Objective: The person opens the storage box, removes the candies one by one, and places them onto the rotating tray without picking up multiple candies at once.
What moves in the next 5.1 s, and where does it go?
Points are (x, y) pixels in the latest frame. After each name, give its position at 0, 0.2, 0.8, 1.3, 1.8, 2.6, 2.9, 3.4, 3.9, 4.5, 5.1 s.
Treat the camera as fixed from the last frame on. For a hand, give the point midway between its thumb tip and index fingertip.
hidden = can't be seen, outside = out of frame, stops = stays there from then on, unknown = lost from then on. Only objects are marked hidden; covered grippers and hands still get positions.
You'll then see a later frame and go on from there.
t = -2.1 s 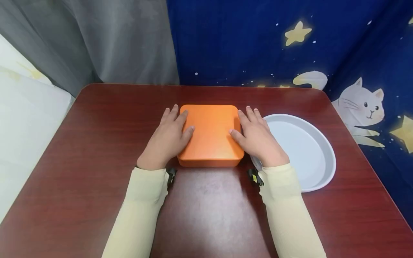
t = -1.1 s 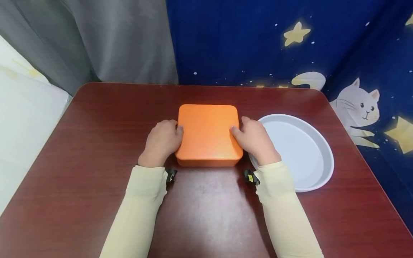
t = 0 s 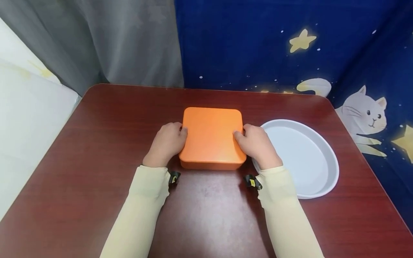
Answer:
orange square box lid: (212, 135) (213, 136) (213, 135) (213, 135) (214, 134) (214, 129) (213, 126) (214, 124) (214, 122) (215, 115) (215, 109)
left hand: (180, 127) (181, 127) (181, 127) (180, 128) (180, 125) (179, 119) (178, 116) (178, 114) (177, 113) (174, 113) (169, 107)
right hand: (235, 133) (235, 132) (238, 132) (239, 132) (241, 130) (244, 125) (243, 122) (243, 119) (245, 117) (248, 115) (248, 112)

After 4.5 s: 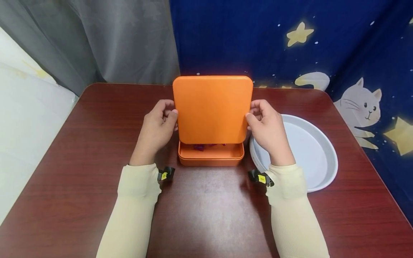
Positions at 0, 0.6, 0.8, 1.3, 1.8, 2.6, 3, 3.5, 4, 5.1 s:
orange square box lid: (212, 110) (212, 104) (212, 107) (211, 110) (212, 114) (210, 122) (206, 122) (187, 112) (168, 113) (131, 133)
left hand: (172, 108) (167, 102) (167, 103) (171, 105) (175, 106) (173, 111) (170, 111) (152, 101) (135, 103) (98, 124)
right hand: (245, 110) (245, 106) (245, 106) (246, 107) (243, 109) (239, 115) (236, 115) (217, 106) (199, 107) (163, 124)

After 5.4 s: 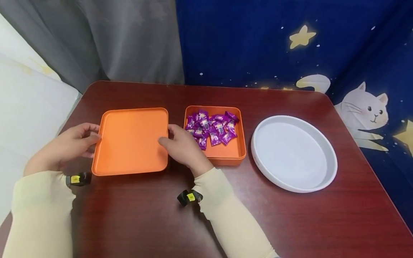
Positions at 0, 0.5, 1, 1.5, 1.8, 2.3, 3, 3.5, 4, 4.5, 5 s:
orange square box lid: (132, 141) (135, 147) stops
orange storage box: (214, 136) (214, 136) (214, 136) (214, 136) (214, 136) (214, 136) (215, 134) (214, 140) (215, 148) (215, 152) (216, 153)
left hand: (98, 133) (103, 140) (108, 141) (116, 128) (136, 116) (183, 111) (182, 113) (184, 119) (185, 126) (189, 124) (189, 124)
right hand: (158, 132) (150, 141) (150, 145) (151, 142) (194, 116) (223, 110) (239, 110) (239, 110) (226, 113) (202, 130) (197, 134)

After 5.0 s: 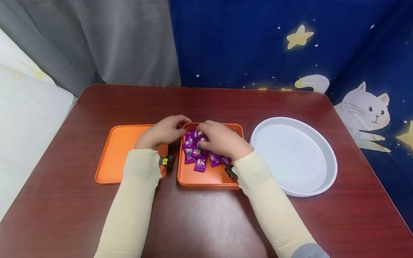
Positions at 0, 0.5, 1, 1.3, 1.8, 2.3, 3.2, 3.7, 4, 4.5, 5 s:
right hand: (193, 138) (194, 141) (195, 141) (196, 142) (196, 146) (198, 145) (203, 157) (205, 159) (205, 159) (204, 153) (201, 150)

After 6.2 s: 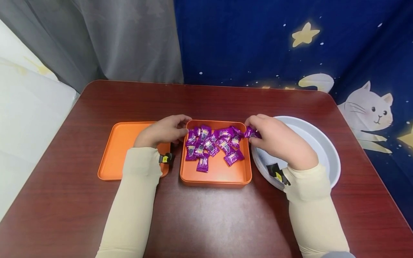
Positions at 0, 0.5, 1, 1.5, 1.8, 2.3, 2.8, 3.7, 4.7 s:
purple wrapped candy: (252, 133) (262, 129) (265, 130) (269, 130) (277, 132) (283, 135) (279, 138) stops
right hand: (244, 135) (256, 130) (258, 132) (262, 130) (270, 133) (277, 135) (274, 138) (270, 133) (271, 128)

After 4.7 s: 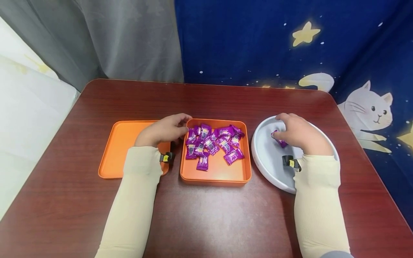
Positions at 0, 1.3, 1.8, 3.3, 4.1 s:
right hand: (271, 128) (218, 136) (216, 142) stops

